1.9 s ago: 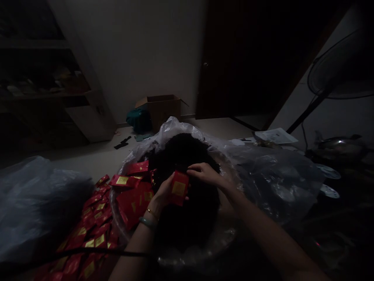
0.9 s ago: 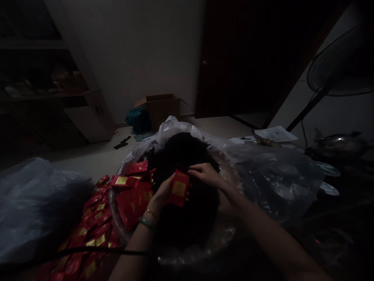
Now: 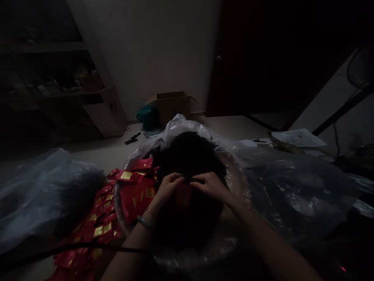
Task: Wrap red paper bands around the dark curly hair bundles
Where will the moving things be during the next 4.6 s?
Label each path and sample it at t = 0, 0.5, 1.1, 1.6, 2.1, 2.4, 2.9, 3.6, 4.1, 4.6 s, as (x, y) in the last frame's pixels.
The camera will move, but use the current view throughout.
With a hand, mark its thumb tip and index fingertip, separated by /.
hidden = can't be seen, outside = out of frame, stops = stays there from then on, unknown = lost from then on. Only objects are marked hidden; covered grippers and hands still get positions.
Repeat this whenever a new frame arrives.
red foil packet with gold label: (183, 197) (182, 197) (181, 195) (188, 200) (124, 158) hidden hidden hidden hidden hidden
black corded handheld heat sealer: (198, 180) (196, 180) (214, 179) (227, 190) stops
left hand: (184, 177)/(184, 177) (184, 176)/(183, 180) (181, 176)/(179, 176) (183, 174)/(186, 182) (155, 184)/(155, 183) (154, 185)/(153, 182) (151, 180)/(154, 177) (181, 180)/(178, 177) (182, 180)/(179, 179) (181, 176)/(182, 180)
right hand: (191, 183)/(189, 181) (190, 183)/(188, 181) (212, 183)/(212, 179) (188, 179)/(189, 182) (195, 174)/(188, 162) (193, 175)/(189, 170) (206, 187)/(189, 181) (187, 175)/(182, 165) (188, 175)/(184, 170) (184, 181)/(182, 183)

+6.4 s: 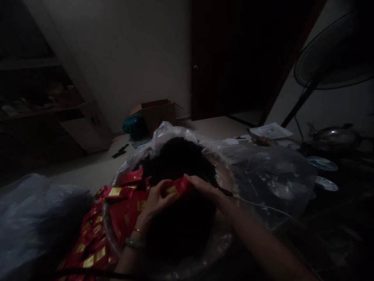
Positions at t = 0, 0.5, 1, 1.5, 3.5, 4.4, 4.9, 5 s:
red foil packet with gold label: (176, 189) (171, 209) (173, 206) (171, 201) (171, 198) (156, 189) (160, 191) (162, 191)
left hand: (176, 192)/(174, 183) (175, 187)/(182, 194) (175, 184)/(184, 191) (172, 182)/(180, 188) (170, 181)/(181, 193) (151, 177)/(163, 179) (157, 179)/(169, 185) (159, 180)/(169, 184)
right hand: (183, 173)/(185, 188) (173, 193)/(177, 201) (171, 188)/(176, 198) (177, 176)/(173, 185) (176, 178)/(172, 166) (162, 199)/(163, 176) (169, 186)/(168, 181) (170, 175)/(170, 172)

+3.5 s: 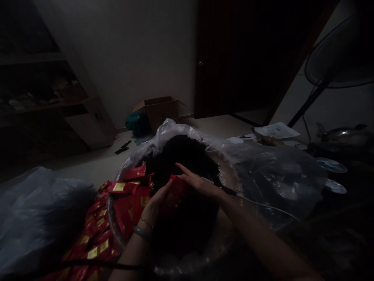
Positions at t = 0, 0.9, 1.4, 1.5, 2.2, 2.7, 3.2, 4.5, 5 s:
red foil packet with gold label: (174, 195) (160, 185) (164, 187) (165, 188) (168, 188) (177, 202) (173, 210) hidden (172, 189)
left hand: (173, 178)/(184, 190) (154, 173)/(167, 175) (161, 176)/(172, 181) (162, 177)/(172, 181) (167, 175)/(175, 180) (180, 192)/(181, 182) (177, 192)/(181, 195) unknown
right hand: (180, 175)/(176, 163) (165, 196)/(166, 173) (172, 182)/(171, 178) (173, 172)/(174, 169) (169, 162)/(171, 162) (185, 172)/(186, 172) (187, 172)/(186, 175) (176, 173)/(172, 175) (163, 177)/(160, 170)

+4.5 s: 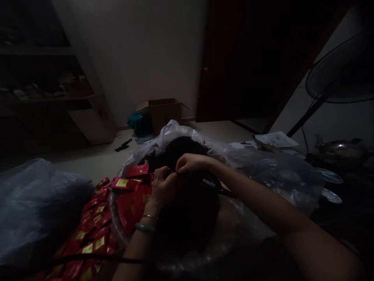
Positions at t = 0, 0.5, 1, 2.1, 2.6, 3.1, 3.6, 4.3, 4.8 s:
red foil packet with gold label: hidden (175, 188) (175, 188) (174, 180) (177, 185) (178, 184) (177, 185) (177, 190) (182, 195)
right hand: (180, 172)/(176, 174) (168, 175)/(164, 168) (177, 182)/(162, 173) (176, 170)/(167, 169) (179, 177)/(175, 177) (179, 170)/(175, 174) (176, 172)/(171, 172) (178, 175)/(178, 175) (184, 181)/(185, 182)

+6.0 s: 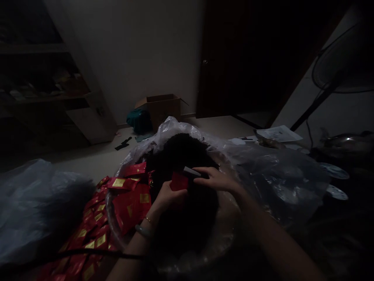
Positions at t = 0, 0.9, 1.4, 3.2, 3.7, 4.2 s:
black corded handheld heat sealer: (201, 175) (198, 176) (203, 171) (217, 179) (226, 190) (226, 190)
red foil packet with gold label: (179, 187) (182, 197) (180, 192) (178, 195) (183, 201) (156, 176)
left hand: (188, 191)/(186, 187) (177, 175)/(189, 187) (175, 174)/(188, 186) (178, 177)/(178, 176) (180, 179)/(181, 182) (156, 188)/(155, 186)
right hand: (193, 180)/(190, 170) (189, 180)/(184, 176) (193, 175)/(190, 169) (211, 184)/(211, 179) (181, 181)/(185, 185) (197, 173)/(191, 159)

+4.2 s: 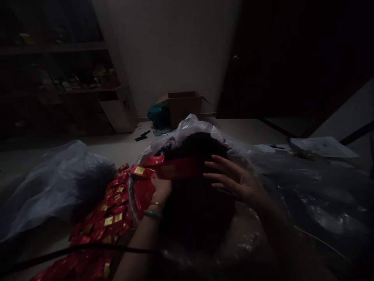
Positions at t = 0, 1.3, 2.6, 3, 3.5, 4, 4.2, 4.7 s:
red foil packet with gold label: hidden hidden (198, 180) (197, 183) (194, 195) (196, 189) (197, 188) (193, 192)
right hand: (221, 174)/(214, 158) (200, 183)/(195, 173) (206, 174)/(209, 178) (198, 186)/(196, 182) (198, 201)/(200, 205) (195, 190)/(199, 196) (197, 189)/(201, 195) (200, 189)/(197, 193)

